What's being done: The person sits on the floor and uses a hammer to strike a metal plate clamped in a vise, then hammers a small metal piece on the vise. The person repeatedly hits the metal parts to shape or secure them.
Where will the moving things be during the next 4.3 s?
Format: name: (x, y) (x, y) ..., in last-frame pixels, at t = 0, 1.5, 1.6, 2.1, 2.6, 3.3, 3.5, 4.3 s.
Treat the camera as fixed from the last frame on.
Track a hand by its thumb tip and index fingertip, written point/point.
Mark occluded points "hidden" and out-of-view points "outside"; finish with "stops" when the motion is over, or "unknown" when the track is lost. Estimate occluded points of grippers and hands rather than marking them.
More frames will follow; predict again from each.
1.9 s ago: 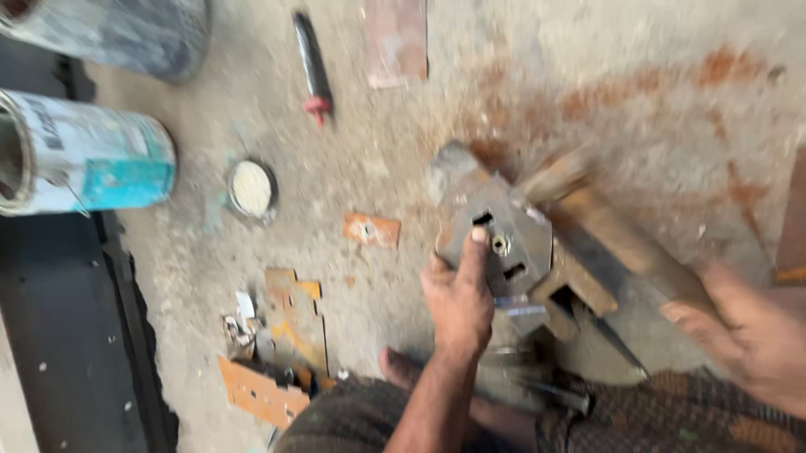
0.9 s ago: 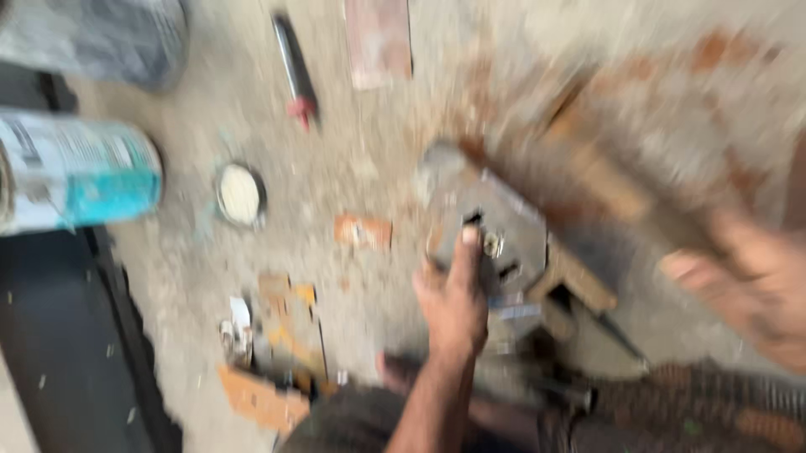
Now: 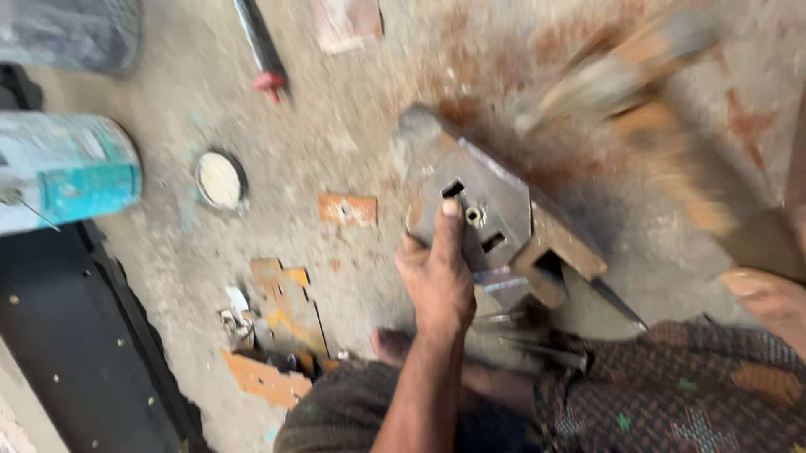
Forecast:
ball-peen hammer with wooden handle: (699, 182) (594, 187) (620, 172) (597, 178) (627, 231) (719, 160) (720, 152) (690, 192)
grey slotted metal plate: (479, 216) (472, 218) (472, 217) (471, 220) (466, 226) (467, 223) (469, 224) (455, 198)
left hand: (448, 205)/(453, 207) (446, 211)/(445, 203) (447, 210)/(448, 208) (445, 213)/(446, 205) (438, 216)/(443, 213) (473, 263)/(375, 212) (480, 245)/(386, 181) (450, 203)/(456, 202)
right hand: (682, 287)/(682, 257) (624, 262)/(634, 254) (623, 255)/(633, 249) (635, 242)/(647, 238) (656, 315)/(666, 294) (678, 259)/(689, 239) (700, 249)/(710, 229) (713, 262)/(721, 234)

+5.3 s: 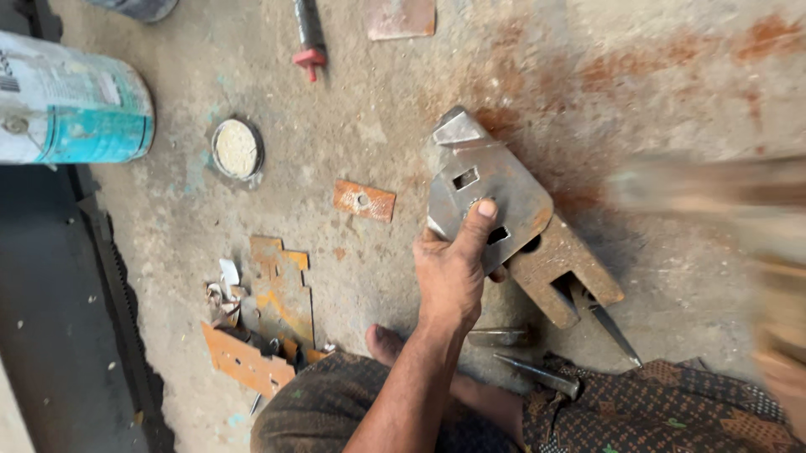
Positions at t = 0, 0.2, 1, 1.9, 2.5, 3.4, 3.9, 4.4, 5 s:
ball-peen hammer with wooden handle: (774, 264) (715, 249) (677, 198) (724, 197) (716, 249) (673, 226) (626, 220) (628, 220) (634, 247)
grey slotted metal plate: (486, 204) (485, 199) (485, 199) (481, 203) (477, 200) (475, 201) (477, 202) (475, 204) (470, 205)
left hand: (487, 203)/(486, 207) (486, 203)/(487, 208) (485, 202)/(484, 206) (480, 203)/(477, 208) (477, 204)/(474, 207) (475, 208)/(476, 211) (476, 208)/(473, 203) (477, 207)/(474, 207) (471, 212)/(471, 210)
right hand: (700, 328)/(702, 302) (694, 323)/(698, 300) (674, 283)/(676, 277) (679, 290)/(678, 282) (684, 326)/(684, 317) (661, 311)/(665, 302) (647, 289)/(654, 279) (640, 294)/(657, 287) (662, 333)/(668, 316)

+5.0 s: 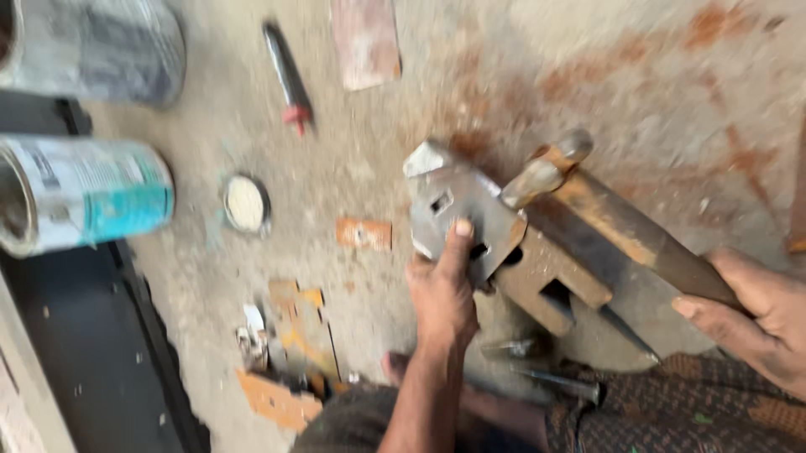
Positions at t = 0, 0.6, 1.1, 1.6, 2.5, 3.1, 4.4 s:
ball-peen hammer with wooden handle: (636, 237) (653, 247) (656, 237) (600, 230) stops
grey slotted metal plate: (463, 220) (463, 221) (486, 214) (303, 313) (359, 333) (347, 344) (347, 344)
small rusty plate with round hole: (364, 234) (364, 234) (364, 234) (364, 234) (354, 232) (765, 302) outside
left hand: (462, 227)/(466, 225) (462, 229)/(458, 218) (494, 223)/(498, 221) (309, 322)/(318, 302) (348, 328)/(326, 315) (513, 431)/(486, 382) (574, 289)/(571, 275)
right hand: (687, 319)/(692, 301) (696, 308)/(704, 291) (761, 244)/(789, 202) (663, 376)/(677, 322) (407, 229)/(405, 191) (742, 300)/(804, 240) outside

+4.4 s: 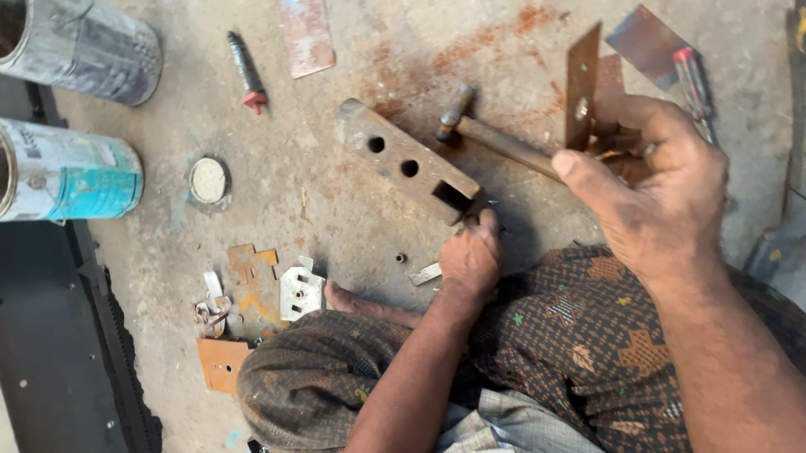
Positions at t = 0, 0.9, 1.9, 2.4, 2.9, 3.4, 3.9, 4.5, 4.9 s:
ball-peen hammer with wooden handle: (523, 154) (523, 154) (523, 154) (523, 154) (523, 154) (575, 124) (603, 211) (596, 136) (568, 185)
small rusty plate with round hole: (582, 98) (490, 167) (441, 186) (438, 185) (396, 185) (421, 192) (431, 189) (446, 182) (445, 185)
slim steel punch: hidden (391, 200) (378, 182) (387, 179) (394, 181) (420, 160) (431, 151) stops
left hand: (487, 233)/(485, 224) (409, 191)/(405, 193) (414, 185)/(408, 176) (420, 184)/(413, 175) (426, 185)/(416, 177) (435, 173)/(426, 162) (437, 168)/(431, 154) (437, 164)/(443, 145) (433, 168)/(437, 150)
right hand: (565, 154)/(590, 109) (527, 203)/(547, 149) (493, 216)/(491, 166) (490, 216)/(485, 167) (501, 189)/(509, 142) (597, 166)/(613, 134) (574, 280)/(598, 220) (603, 243)/(623, 190) (569, 262)/(590, 214)

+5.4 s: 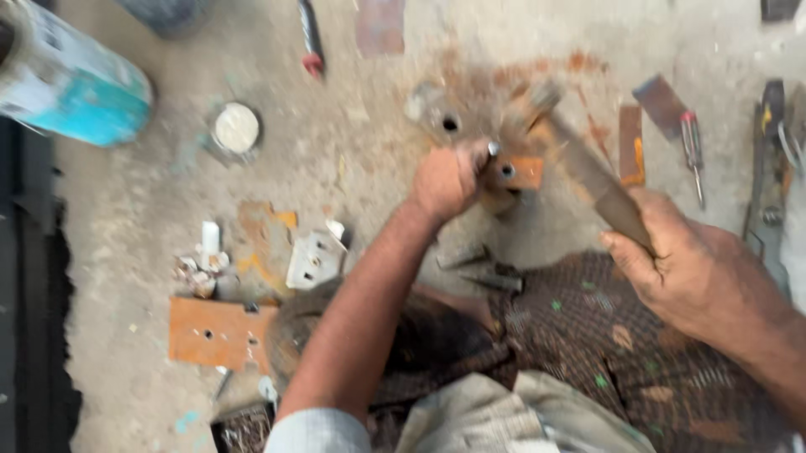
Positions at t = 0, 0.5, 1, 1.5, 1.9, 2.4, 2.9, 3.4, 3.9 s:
ball-peen hammer with wooden handle: (598, 189) (606, 176) (533, 124) (582, 100) (530, 152) (581, 154) (543, 162) (536, 119) (546, 108)
small rusty plate with round hole: (511, 171) (470, 114) (470, 118) (471, 118) (472, 107) (473, 92) (458, 110) (457, 116) (503, 132)
slim steel punch: (490, 152) (446, 116) (449, 116) (451, 119) (449, 114) (447, 106) (449, 115) (432, 125) (411, 113)
left hand: (482, 163)/(487, 153) (453, 122)/(448, 113) (448, 130)/(447, 113) (453, 130)/(446, 124) (446, 129)/(441, 125) (460, 112)/(451, 113) (465, 122)/(452, 122) (453, 123)/(448, 123) (420, 105)/(420, 107)
right hand: (602, 247)/(611, 207) (608, 229)/(627, 193) (556, 180)/(554, 113) (566, 171)/(573, 99) (550, 201)/(547, 130) (576, 213)/(593, 142) (544, 217)/(546, 160) (506, 156)/(529, 151) (533, 137)/(541, 110)

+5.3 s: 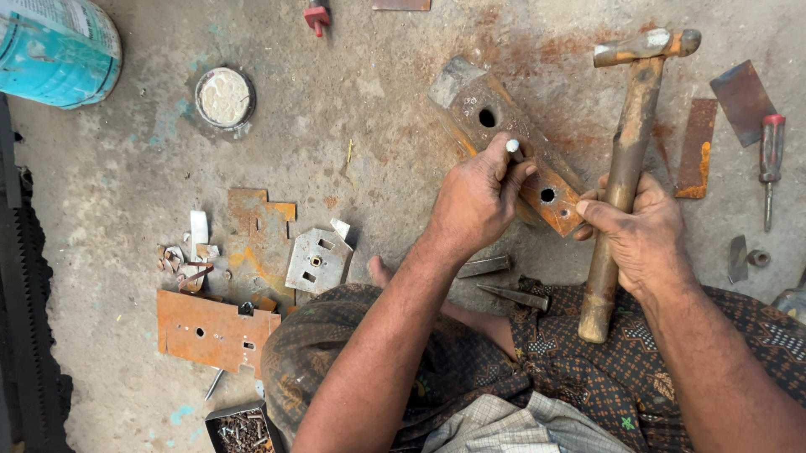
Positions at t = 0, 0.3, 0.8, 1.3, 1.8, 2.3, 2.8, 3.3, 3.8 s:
ball-peen hammer with wooden handle: (626, 170) (624, 175) (624, 176) (682, 195) (698, 237) outside (680, 258) (676, 231) (759, 158)
small rusty plate with round hole: (548, 196) (548, 196) (548, 196) (551, 195) (551, 192) (550, 191) (551, 189) (516, 113) (518, 109)
slim steel punch: (514, 150) (517, 154) (516, 153) (536, 156) (544, 156) (545, 156) (532, 157) (494, 102) (490, 103)
left hand: (532, 168)/(521, 155) (532, 170)/(519, 157) (531, 170)/(518, 159) (538, 174)/(528, 161) (520, 171)/(534, 147) (519, 171)/(533, 151) (514, 175)/(526, 154) (496, 115)/(491, 104) (493, 116)/(481, 111)
right hand: (585, 203)/(602, 180) (585, 203)/(602, 180) (587, 205)/(604, 182) (655, 235)/(692, 207) (688, 308)/(700, 234) (714, 341)/(722, 287) (666, 315)/(683, 230) (657, 286)/(697, 198) (671, 245)/(732, 140)

